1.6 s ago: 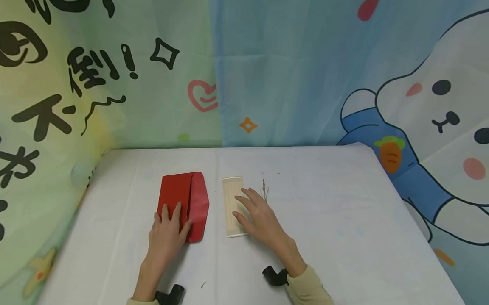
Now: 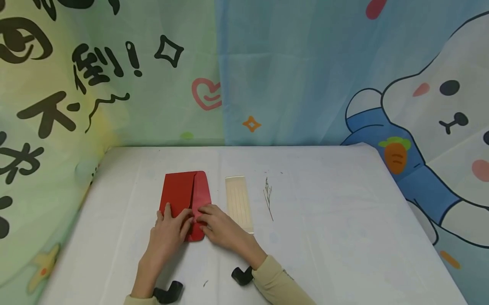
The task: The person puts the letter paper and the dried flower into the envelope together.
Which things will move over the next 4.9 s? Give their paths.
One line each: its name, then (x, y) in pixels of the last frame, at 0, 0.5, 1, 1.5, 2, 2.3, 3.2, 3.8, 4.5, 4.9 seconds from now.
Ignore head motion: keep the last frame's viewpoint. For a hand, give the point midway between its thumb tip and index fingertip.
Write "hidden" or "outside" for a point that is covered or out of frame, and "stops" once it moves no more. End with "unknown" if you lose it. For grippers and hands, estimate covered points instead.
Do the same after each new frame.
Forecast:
folded cream letter paper: (238, 204) (238, 204) (238, 204) (238, 204) (237, 207) (237, 206) (236, 206) (227, 203) (212, 202) (204, 202)
right hand: (211, 221) (211, 221) (213, 219) (246, 201) (249, 205) (250, 202) (254, 198) (244, 195) (231, 194) (224, 194)

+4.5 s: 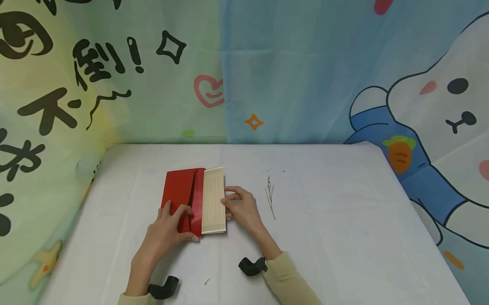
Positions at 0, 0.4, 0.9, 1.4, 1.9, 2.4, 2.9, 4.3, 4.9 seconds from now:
folded cream letter paper: (214, 201) (206, 201) (201, 201) (198, 202) (195, 202) (191, 202) hidden hidden hidden
right hand: (233, 193) (226, 193) (220, 195) (215, 198) (209, 198) (204, 198) (204, 198) (281, 195) (278, 199)

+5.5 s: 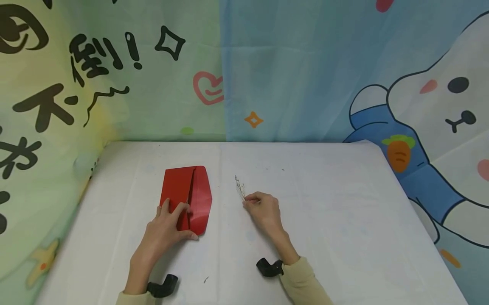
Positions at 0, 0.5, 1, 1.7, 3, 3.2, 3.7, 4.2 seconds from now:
dried flower sprig: (241, 191) (223, 191) (207, 191) (195, 190) hidden hidden hidden hidden
right hand: (254, 199) (236, 199) (220, 198) (208, 195) (201, 198) (202, 199) (211, 205) (231, 210)

